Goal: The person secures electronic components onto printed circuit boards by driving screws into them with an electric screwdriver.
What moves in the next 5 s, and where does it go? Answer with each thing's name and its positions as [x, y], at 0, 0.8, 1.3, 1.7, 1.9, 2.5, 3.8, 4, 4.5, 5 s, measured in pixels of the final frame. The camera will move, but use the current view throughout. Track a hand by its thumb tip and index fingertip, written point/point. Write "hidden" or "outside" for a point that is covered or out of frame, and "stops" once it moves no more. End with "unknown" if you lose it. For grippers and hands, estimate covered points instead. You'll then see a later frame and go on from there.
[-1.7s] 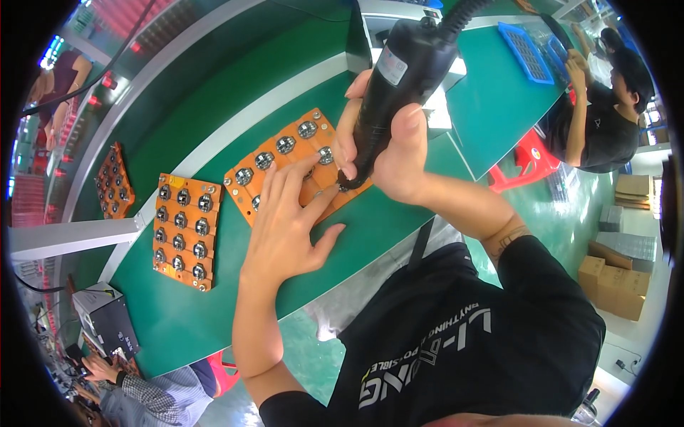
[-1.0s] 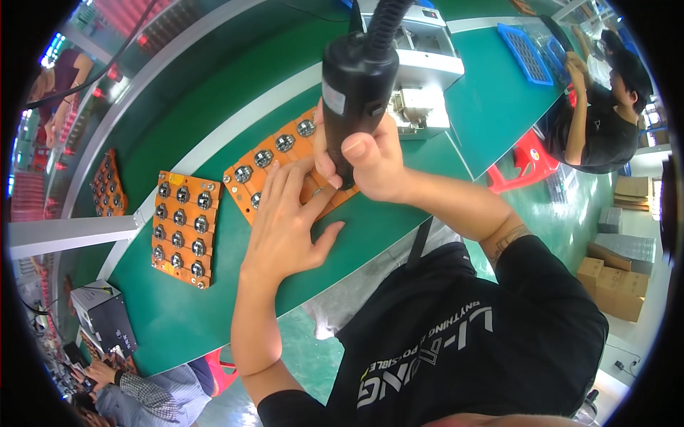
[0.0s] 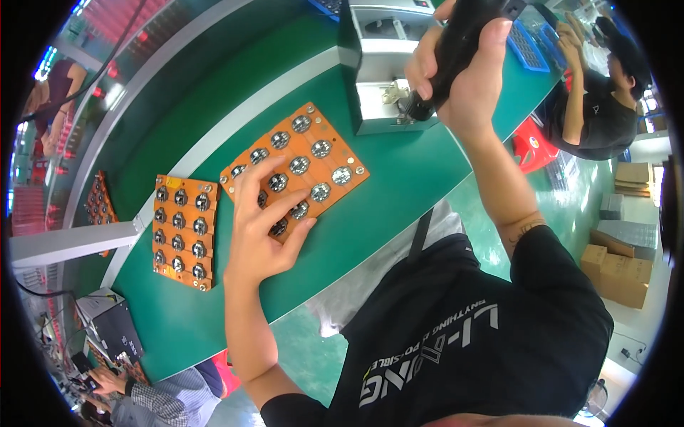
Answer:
black electric screwdriver: [457, 48] [348, 119] [324, 109] [497, 49] [479, 44] [341, 104] [481, 42] [481, 39] [406, 82] [331, 147]
left hand: [307, 221]/[304, 194] [319, 232]/[316, 202] [321, 229]/[317, 200] [318, 227]/[312, 202] [312, 227]/[310, 201] [308, 229]/[307, 201] [298, 216]/[295, 214] stops
right hand: [526, 45]/[448, 23] [381, 154]/[312, 103] [331, 153]/[280, 106] [542, 60]/[466, 3] [548, 98]/[489, 34] [372, 127]/[294, 103] [558, 53]/[485, 7] [556, 73]/[495, 21] [479, 75]/[362, 51] [347, 191]/[289, 127]

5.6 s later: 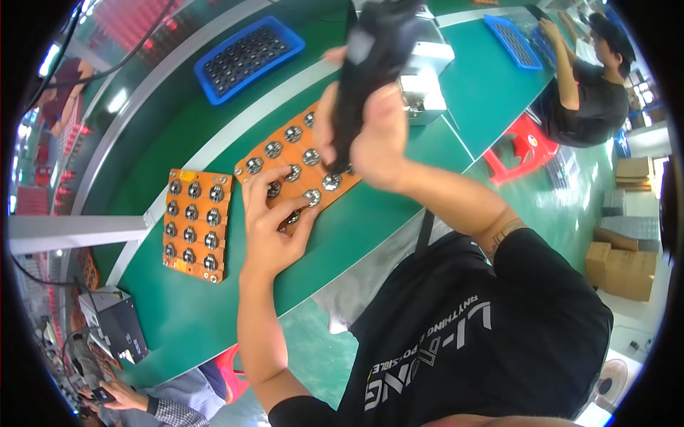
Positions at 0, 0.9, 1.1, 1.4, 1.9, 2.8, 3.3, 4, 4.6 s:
black electric screwdriver: [366, 77] [393, 84] [330, 106] [325, 109] [312, 114] [472, 39] [438, 52] [298, 137] [278, 149]
left hand: [314, 210]/[308, 201] [289, 229]/[301, 201] [289, 229]/[301, 200] [290, 228]/[301, 201] [291, 229]/[300, 201] [311, 220]/[248, 193] [302, 227]/[281, 214] [301, 218]/[298, 210] [307, 216]/[301, 210]
right hand: [406, 86]/[331, 59] [443, 64]/[348, 60] [362, 108]/[292, 105] [346, 113]/[288, 109] [326, 126]/[277, 121] [531, 48]/[461, 3] [515, 60]/[442, 36] [312, 167]/[263, 126] [281, 199]/[251, 142]

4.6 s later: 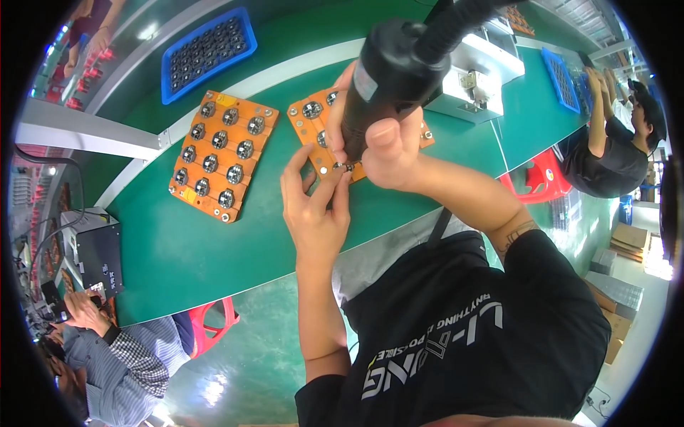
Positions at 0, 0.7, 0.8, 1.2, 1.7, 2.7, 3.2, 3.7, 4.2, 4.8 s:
black electric screwdriver: [383, 88] [535, 66] [554, 66] [534, 61] [425, 67] [367, 73] [547, 68] [524, 69] [477, 54] [468, 52]
left hand: [345, 177]/[340, 169] [340, 180]/[335, 169] [344, 184]/[335, 170] [345, 188]/[331, 173] [350, 186]/[334, 171] [360, 177]/[323, 128] [378, 166]/[375, 71] [375, 175]/[377, 97] [377, 177]/[387, 120] unknown
right hand: [391, 131]/[337, 76] [566, 70]/[504, 22] [593, 93]/[560, 44] [586, 83]/[544, 42] [468, 83]/[368, 58] [369, 97]/[350, 50] [589, 76]/[536, 35] [569, 78]/[504, 37] [495, 59]/[450, 34] [480, 56]/[443, 38]

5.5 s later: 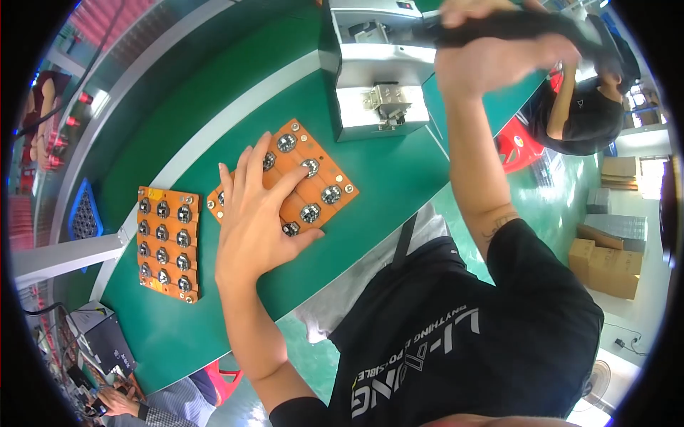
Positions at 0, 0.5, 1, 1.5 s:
black electric screwdriver: [502, 30] [470, 57] [394, 73] [340, 84]
right hand: [560, 53]/outside [535, 47]/[451, 8] [475, 69]/[364, 29] [361, 105]/[299, 67]

